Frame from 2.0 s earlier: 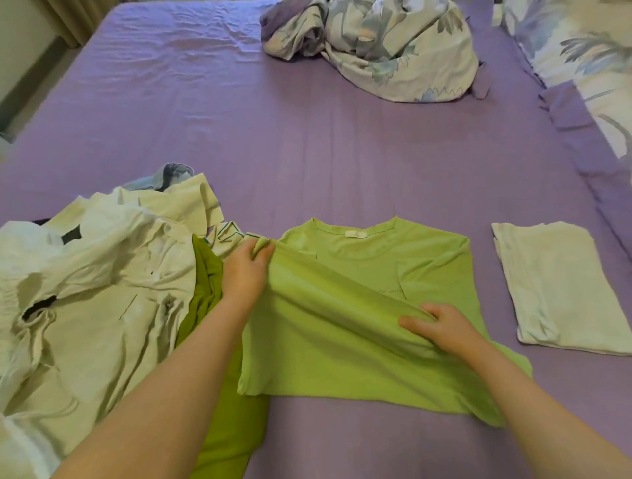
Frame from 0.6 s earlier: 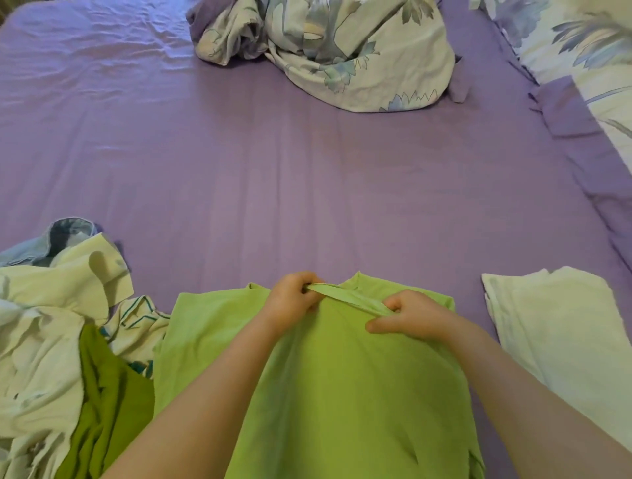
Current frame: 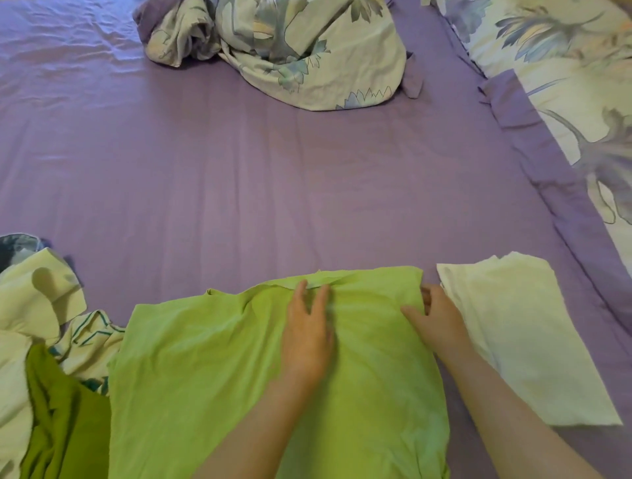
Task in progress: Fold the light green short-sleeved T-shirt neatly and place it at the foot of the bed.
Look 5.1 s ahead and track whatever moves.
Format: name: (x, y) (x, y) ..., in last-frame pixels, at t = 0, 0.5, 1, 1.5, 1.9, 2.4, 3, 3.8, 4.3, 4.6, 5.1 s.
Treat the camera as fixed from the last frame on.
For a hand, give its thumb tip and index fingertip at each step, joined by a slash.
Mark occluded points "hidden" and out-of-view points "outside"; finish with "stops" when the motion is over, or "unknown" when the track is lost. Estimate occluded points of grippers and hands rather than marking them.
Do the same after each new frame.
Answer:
light green T-shirt: (281, 380) (284, 386) (270, 388) (266, 383) (252, 382) (255, 373) (279, 447) (282, 423) (279, 425) (274, 432) (428, 341)
left hand: (326, 326)/(324, 286) (398, 465)/(390, 431) (299, 346)/(316, 347) (185, 406)/(185, 384) (141, 428)/(121, 379) outside outside outside/(173, 468) outside/(203, 459) outside (430, 326)/(419, 324)
right hand: (401, 308)/(411, 292) (427, 409)/(434, 398) (334, 404)/(334, 351) outside/(165, 412) outside/(161, 442) outside outside (288, 451)/(305, 401) (285, 457)/(296, 405) (304, 436)/(315, 422) (550, 409)/(564, 378)

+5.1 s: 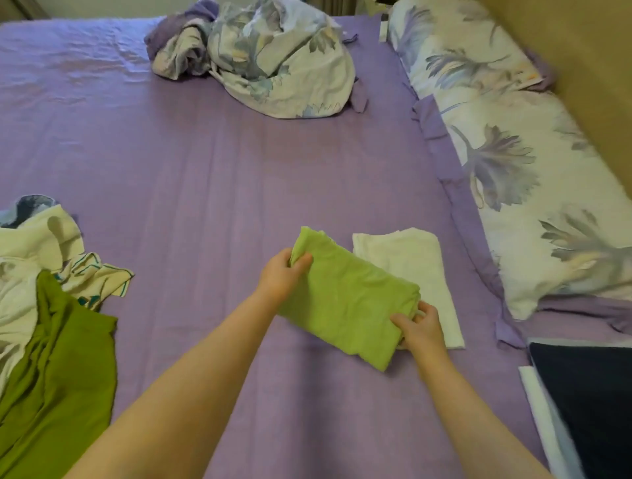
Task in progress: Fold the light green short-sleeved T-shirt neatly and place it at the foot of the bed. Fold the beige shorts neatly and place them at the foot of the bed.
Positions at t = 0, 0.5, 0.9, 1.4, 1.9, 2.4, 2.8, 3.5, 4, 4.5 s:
light green T-shirt: (348, 299) (406, 296) (398, 291) (396, 283) stops
beige shorts: (12, 341) (12, 341) (12, 341) (12, 341) (12, 341) (12, 341) (12, 341) outside outside hidden
left hand: (310, 255)/(307, 258) (407, 247)/(406, 223) (386, 321)/(383, 295) (285, 365)/(278, 354) (89, 428)/(100, 420) outside outside outside unknown
right hand: (391, 318)/(407, 301) (437, 329)/(439, 329) (429, 340)/(443, 310) (327, 351)/(328, 329) (128, 404)/(138, 374) outside outside outside unknown

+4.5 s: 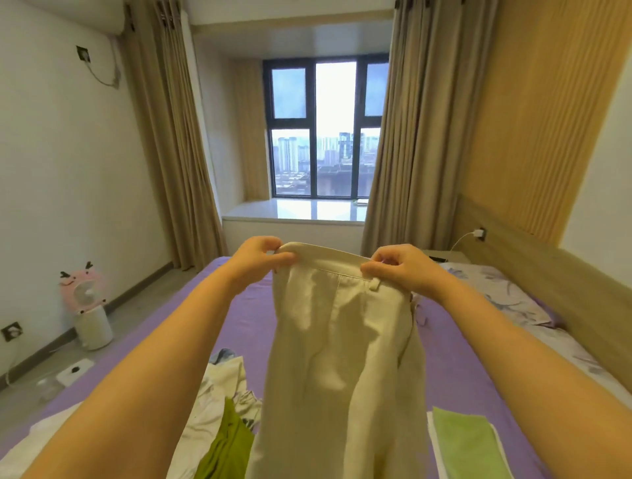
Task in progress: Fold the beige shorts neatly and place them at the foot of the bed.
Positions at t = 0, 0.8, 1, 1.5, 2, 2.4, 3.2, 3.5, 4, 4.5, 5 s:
beige shorts: (341, 365) (413, 393) (396, 399) (379, 449) (390, 477) outside outside outside outside (383, 475) (396, 430)
left hand: (296, 256)/(283, 265) (359, 274)/(355, 286) (348, 286)/(352, 300) (370, 330)/(365, 340) (386, 353)/(383, 371) (405, 406)/(392, 397) (400, 434)/(395, 430) (391, 409)/(381, 402) (309, 437)/(285, 418) (325, 387)/(317, 319) (288, 339)/(287, 343)
right hand: (358, 266)/(369, 278) (403, 292)/(409, 302) (412, 323)/(400, 312) (405, 332)/(394, 330) (396, 368)/(394, 360) (405, 395)/(393, 391) (398, 418)/(395, 420) (403, 419)/(405, 433) (408, 373)/(438, 372) (427, 382)/(462, 384) (442, 338)/(441, 334)

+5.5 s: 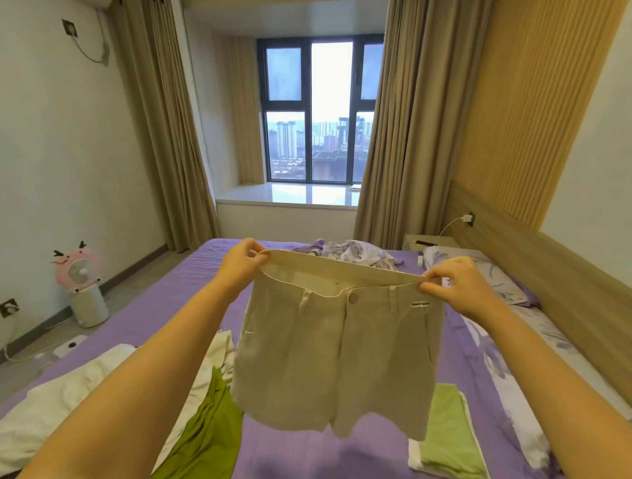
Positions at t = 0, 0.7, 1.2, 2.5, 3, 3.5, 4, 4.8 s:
beige shorts: (339, 346) (366, 361) (351, 361) (342, 365) (332, 436) (319, 458) stops
left hand: (268, 252)/(266, 255) (285, 285)/(279, 266) (274, 245)/(266, 258) (312, 266)/(323, 262) (299, 374)/(291, 382) (293, 392)/(285, 399) (304, 419)/(302, 418) (292, 461)/(289, 440)
right hand: (419, 281)/(419, 282) (440, 277)/(464, 282) (429, 287)/(441, 291) (367, 323)/(368, 306) (354, 394)/(359, 387) (341, 399)/(344, 403) (352, 442)/(357, 434) (345, 478)/(358, 459)

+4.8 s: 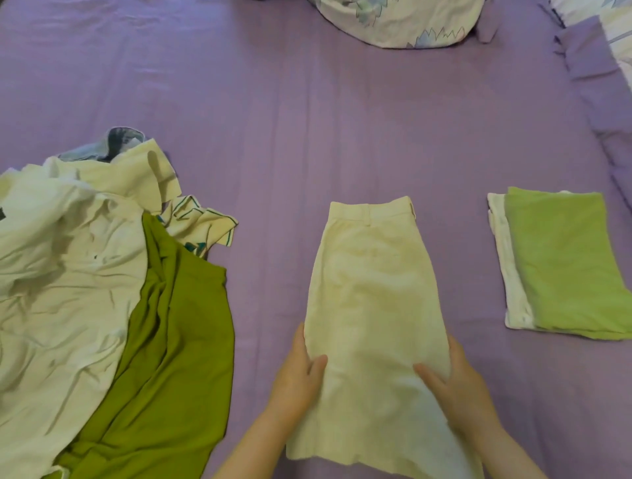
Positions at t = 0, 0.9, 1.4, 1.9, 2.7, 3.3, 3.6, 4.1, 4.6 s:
beige shorts: (373, 341) (379, 365) (397, 376) (391, 365) (393, 368) (379, 356) (382, 360) (384, 371) (389, 393)
left hand: (326, 353)/(313, 319) outside/(475, 445) (416, 434)/(427, 434) (416, 423)/(420, 425) (434, 424)/(441, 445) (379, 432)/(377, 385) (309, 430)/(283, 405) (292, 444)/(287, 435) (295, 460)/(289, 469)
right hand: (414, 364)/(431, 332) (487, 462)/(476, 447) (491, 465)/(487, 443) (443, 427)/(453, 402) (481, 418)/(475, 398) (472, 436)/(488, 400) (480, 450)/(509, 413) (466, 469)/outside outside

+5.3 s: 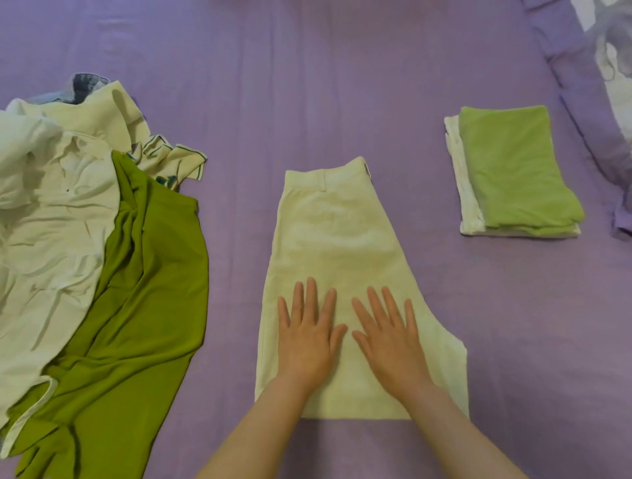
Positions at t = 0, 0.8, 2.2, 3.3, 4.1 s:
beige shorts: (346, 291) (347, 272) (352, 363) (346, 353) outside
left hand: (342, 320)/(331, 285) (340, 224)/(331, 207) (310, 384)/(305, 335) (295, 341)/(258, 335) (568, 375)/(532, 356)
right hand: (357, 329)/(359, 303) (345, 176)/(366, 161) (386, 373)/(414, 348) (393, 360)/(464, 344) outside

